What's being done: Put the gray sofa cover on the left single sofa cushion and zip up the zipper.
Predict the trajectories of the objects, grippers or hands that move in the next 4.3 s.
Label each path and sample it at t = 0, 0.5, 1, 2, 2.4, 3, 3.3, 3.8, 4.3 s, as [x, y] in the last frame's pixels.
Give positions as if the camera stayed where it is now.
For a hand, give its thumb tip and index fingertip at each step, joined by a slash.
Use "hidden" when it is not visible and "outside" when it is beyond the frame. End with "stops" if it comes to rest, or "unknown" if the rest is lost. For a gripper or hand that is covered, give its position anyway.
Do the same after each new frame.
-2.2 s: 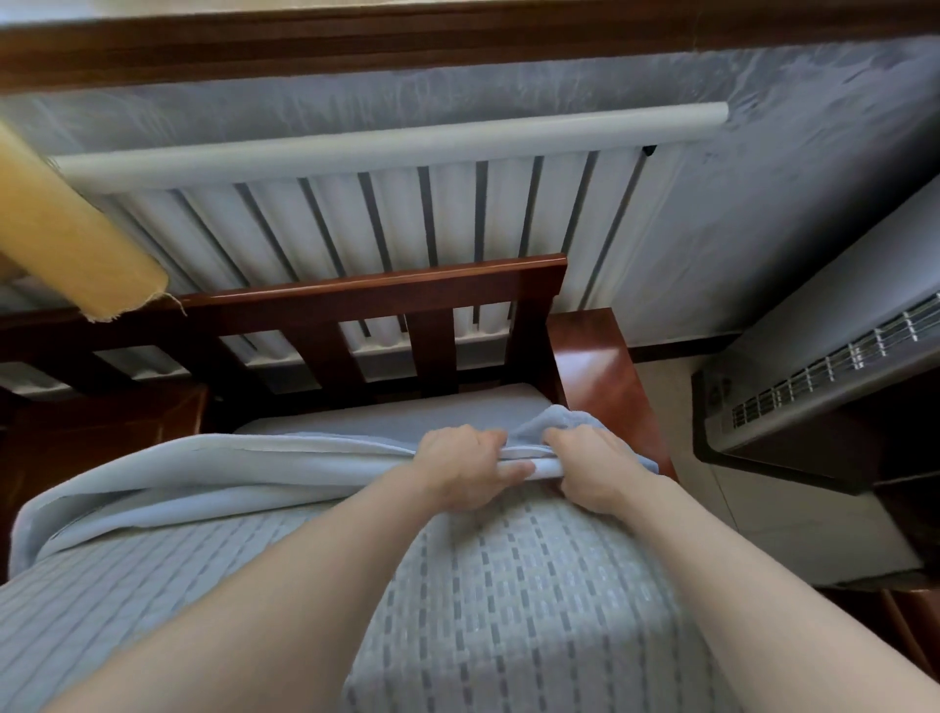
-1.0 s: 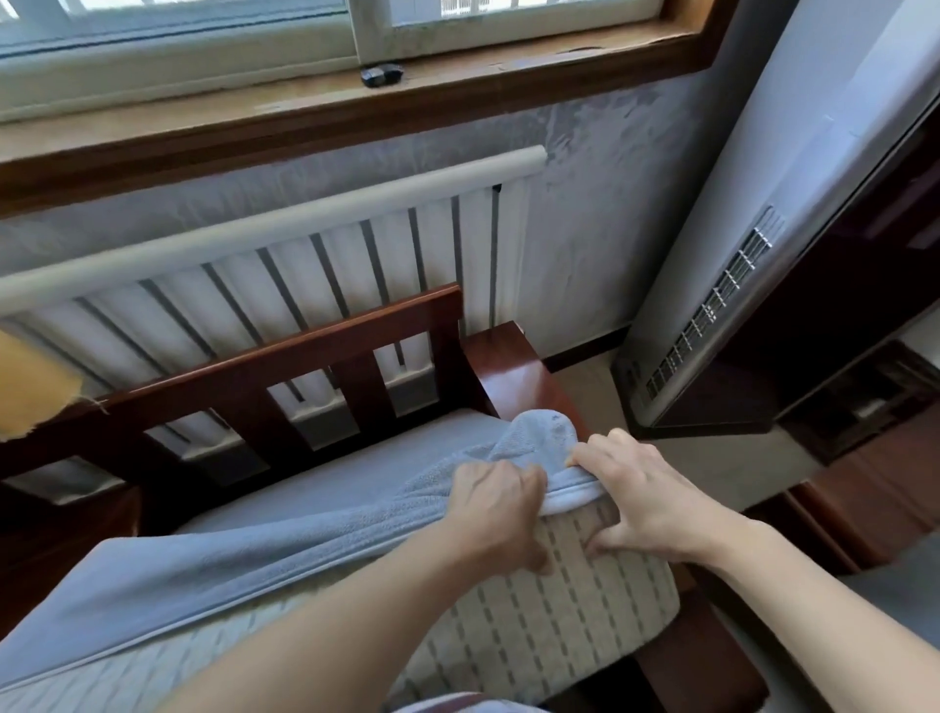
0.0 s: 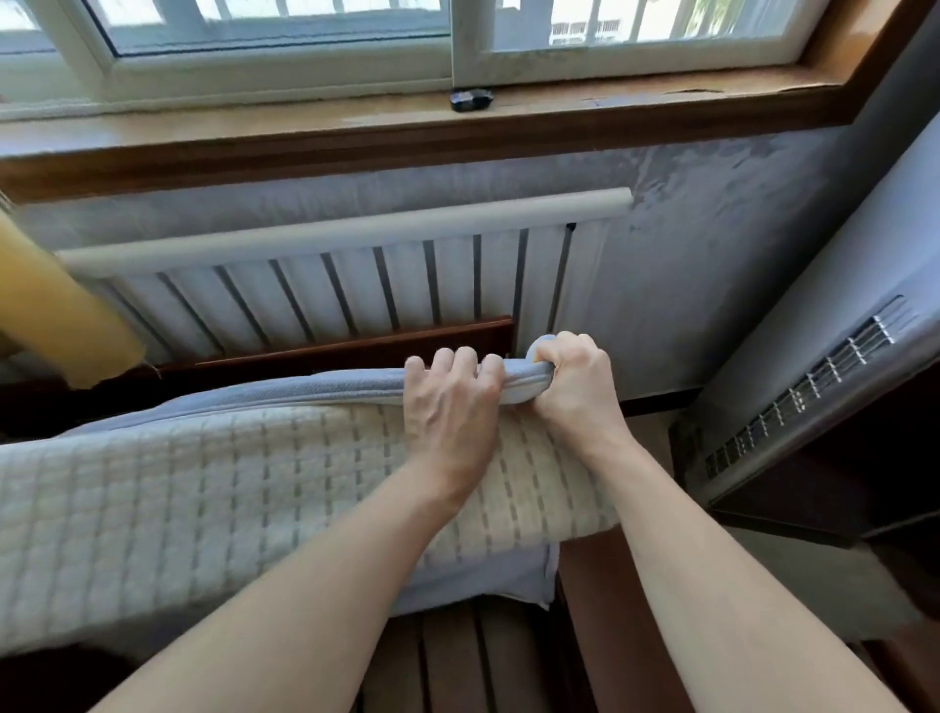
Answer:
patterned sofa cushion: [294, 500] [334, 446] [284, 442] [271, 473] [344, 459] [326, 455] [268, 468] [238, 466] [142, 473]
gray zippered cushion cover: [338, 387] [388, 351] [433, 344] [424, 357] [431, 350] [410, 349] [416, 365] [419, 356] [297, 360]
left hand: [470, 387]/[481, 387] [478, 365]/[474, 359] [395, 356]/[402, 342] [409, 406]/[414, 398] [531, 383]/[524, 382] [494, 385]/[500, 380] [363, 389]/[380, 368] [249, 349]/[263, 346] [170, 344]/[133, 352]
right hand: [530, 381]/[536, 383] [577, 402]/[571, 394] [498, 380]/[488, 371] [588, 396]/[569, 392] [580, 389]/[563, 367] [584, 417]/[576, 412] [560, 436]/[537, 435] [345, 365]/[335, 358] [192, 353]/[182, 348]

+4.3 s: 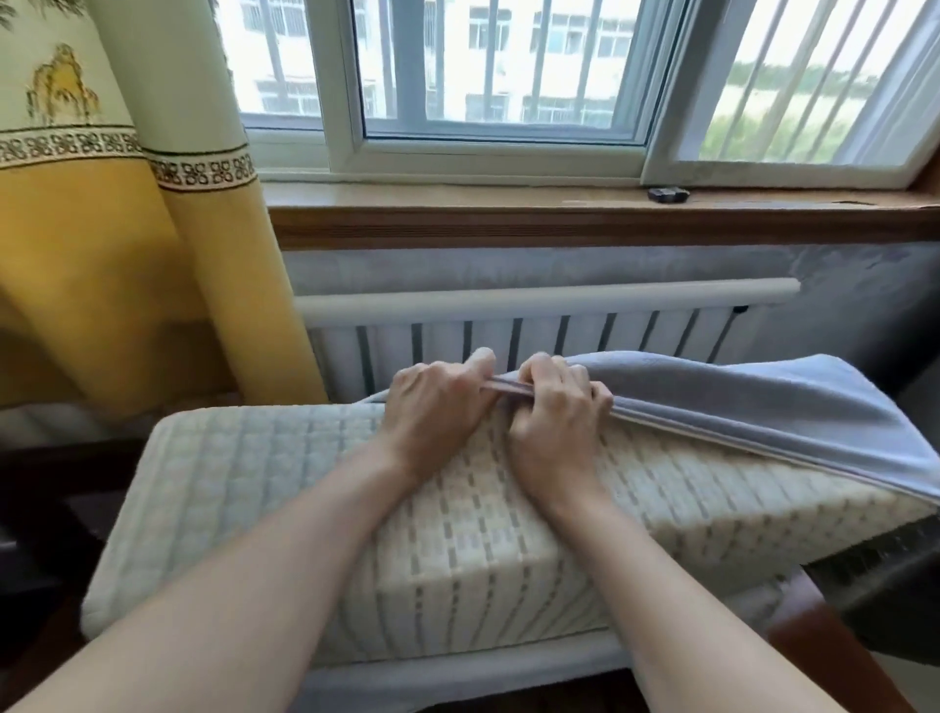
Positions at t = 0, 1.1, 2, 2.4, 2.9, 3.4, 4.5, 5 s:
patterned sofa cushion: [470, 529] [452, 535] [352, 517] [379, 582] [390, 599] [446, 645] [573, 628] [528, 649]
gray zippered cushion cover: [705, 400] [540, 402] [398, 397] [406, 431] [390, 463] [423, 485] [555, 473] [529, 503]
left hand: [509, 383]/[475, 388] [331, 408]/[305, 424] [224, 368]/[213, 421] [212, 439]/[210, 439] [191, 500]/[200, 494] [186, 553]/[181, 562] [555, 558]/[557, 569] [611, 611]/[637, 563]
right hand: [525, 394]/[515, 387] [362, 380]/[373, 412] [266, 367]/[280, 408] [270, 448]/[293, 460] [260, 475]/[304, 511] [253, 586]/[305, 569] [635, 511]/[649, 525] [812, 576]/[791, 555]

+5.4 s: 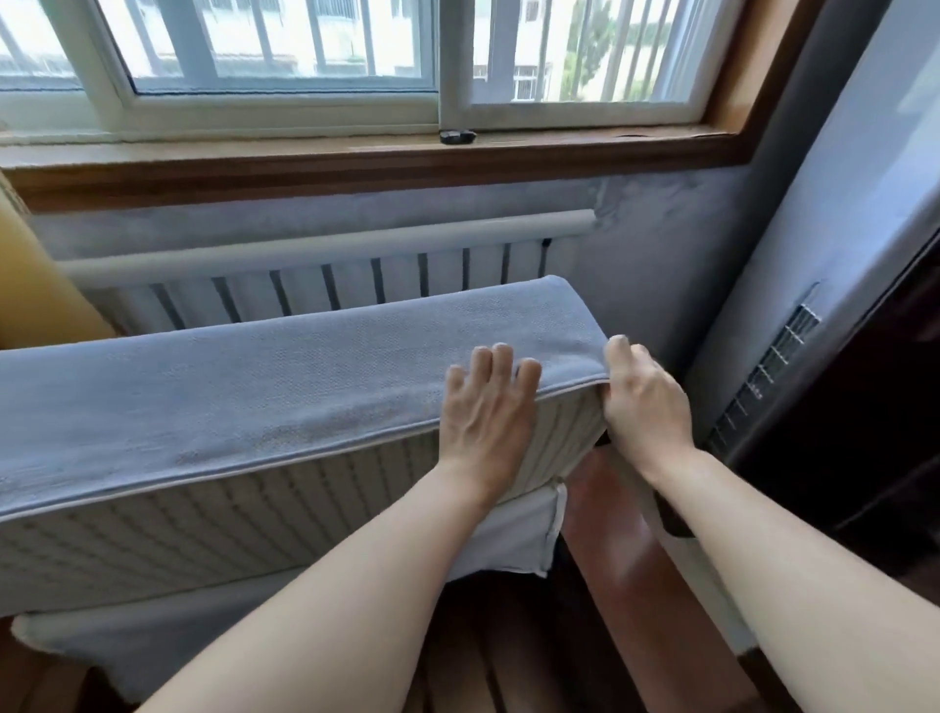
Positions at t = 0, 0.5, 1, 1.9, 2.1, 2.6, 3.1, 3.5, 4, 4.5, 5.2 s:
patterned sofa cushion: [308, 492] [382, 479] [370, 470] [409, 453] [406, 469] [399, 505] [403, 521] [424, 524] [437, 523] [416, 515] [379, 487]
gray zippered cushion cover: [308, 382] [378, 364] [384, 363] [428, 569] [426, 583] [425, 625] [431, 641] [465, 614] [480, 576] [463, 509] [511, 487]
left hand: [504, 430]/[512, 399] [527, 396]/[534, 411] [530, 454]/[562, 390] [517, 530]/[534, 475] [519, 536]/[531, 485] [565, 555]/[563, 520] [596, 570]/[597, 544] [596, 460]/[584, 466] [598, 445]/[594, 436] [588, 395]/[574, 396] [599, 381]/[581, 380]
right hand: [625, 372]/[617, 366] [627, 386]/[613, 398] [607, 430]/[599, 402] [557, 512]/[555, 496] [558, 523]/[557, 533] [578, 550]/[580, 542] [595, 521]/[612, 513] [602, 501]/[609, 502] [602, 502]/[609, 506] [576, 495]/[583, 498] [545, 476]/[540, 462]

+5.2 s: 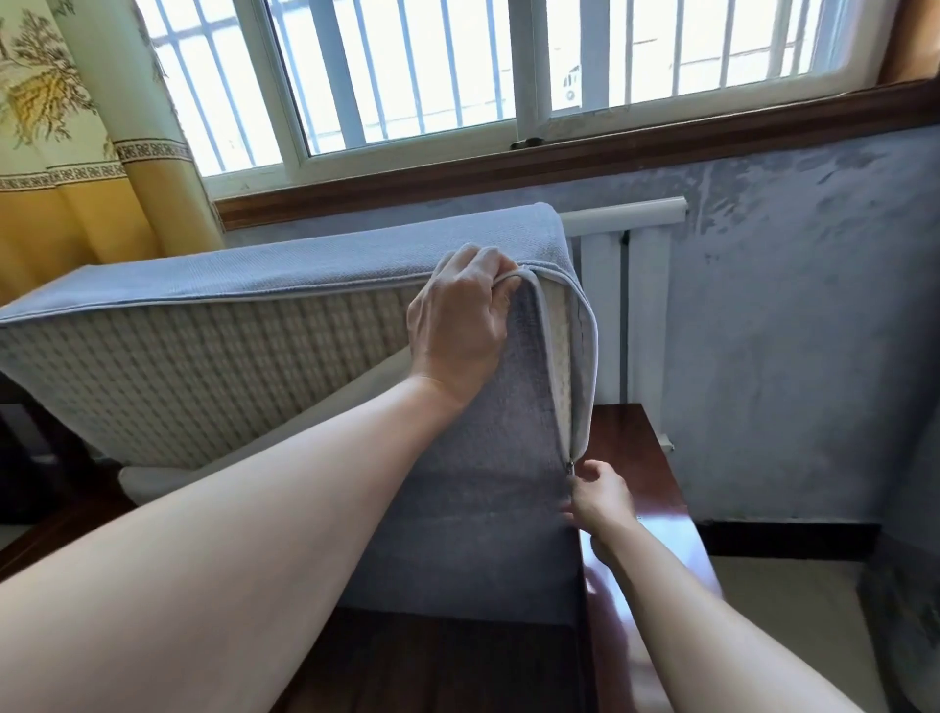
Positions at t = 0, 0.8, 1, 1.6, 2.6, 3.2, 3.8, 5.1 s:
patterned sofa cushion: [301, 375] [292, 352] [287, 323] [290, 295] [254, 312] [239, 331] [203, 327] [183, 342]
gray zippered cushion cover: [470, 441] [465, 418] [473, 396] [334, 322] [304, 341] [276, 357] [281, 337] [183, 342]
left hand: [516, 266]/[506, 273] [539, 261]/[528, 267] [540, 260]/[521, 262] [482, 300]/[524, 278] [484, 274]/[475, 278] [390, 314]/[402, 314] [238, 321]/[244, 322] [155, 304]/[175, 311]
right hand: [563, 479]/[569, 467] [574, 430]/[574, 434] [567, 325]/[568, 331] [578, 272]/[576, 276] [517, 231]/[515, 248] [528, 288]/[508, 262] [525, 284]/[507, 279] [212, 293]/[222, 301]

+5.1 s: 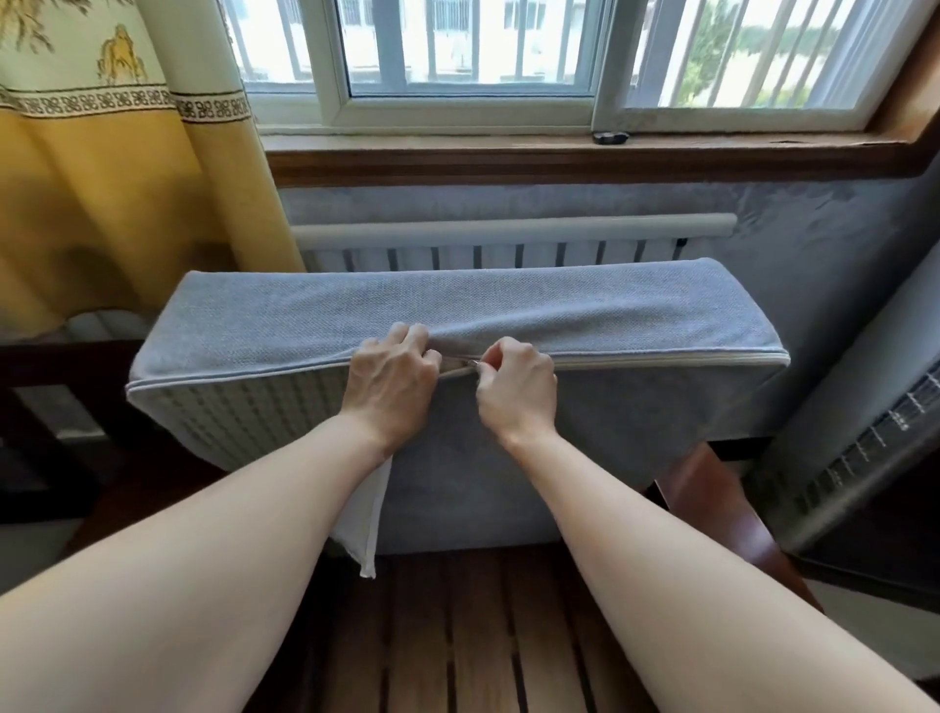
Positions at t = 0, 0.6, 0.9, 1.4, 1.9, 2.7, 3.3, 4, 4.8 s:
patterned sofa cushion: [455, 404] [411, 410] [353, 417] [309, 418] [251, 421] [319, 421] [300, 422] [305, 431] [312, 463]
gray zippered cushion cover: [455, 404] [431, 411] [353, 417] [309, 418] [251, 421] [319, 421] [300, 422] [301, 419] [305, 432]
left hand: [417, 366]/[421, 365] [271, 368]/[285, 362] [147, 388]/[172, 386] [136, 384]/[135, 377] [142, 388]/[118, 387] [163, 391]/[150, 398] [136, 382]/[136, 393] [136, 399]/[137, 414] [202, 441]/[199, 459]
right hand: [483, 358]/[483, 361] [355, 371]/[364, 375] [278, 379]/[284, 386] [242, 378]/[248, 384] [187, 402]/[195, 358] [185, 375]/[188, 371] [186, 371]/[185, 370] [163, 379]/[163, 382] [190, 433]/[172, 392]

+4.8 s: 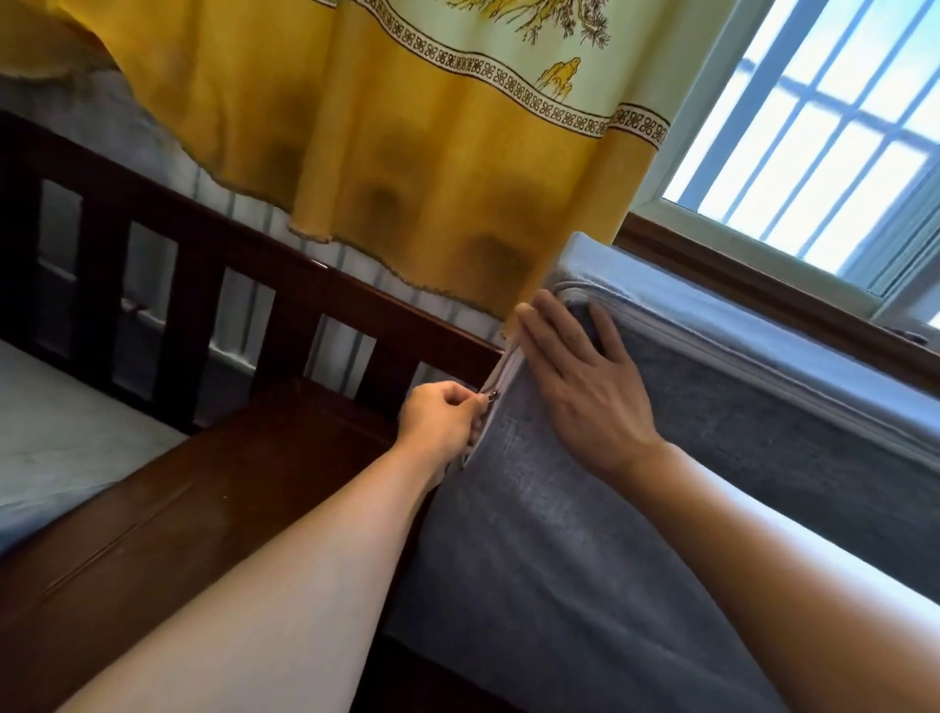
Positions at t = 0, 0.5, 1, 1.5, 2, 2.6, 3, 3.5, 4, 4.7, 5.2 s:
patterned sofa cushion: [661, 485] [637, 487] [642, 482] [755, 442] [842, 460] outside outside outside outside outside outside
gray zippered cushion cover: [676, 441] [624, 493] [629, 488] [755, 428] [842, 460] outside outside outside outside outside outside
left hand: [481, 396]/[481, 412] [453, 456]/[453, 471] [455, 452]/[448, 466] [518, 390]/[497, 381] [765, 404]/[794, 352] [816, 421]/[850, 435] [898, 544]/[912, 451] outside outside outside outside
right hand: [547, 371]/[532, 322] [545, 371]/[530, 313] [549, 355]/[533, 303] [585, 338]/[548, 323] [904, 470]/[906, 392] outside outside outside outside outside outside

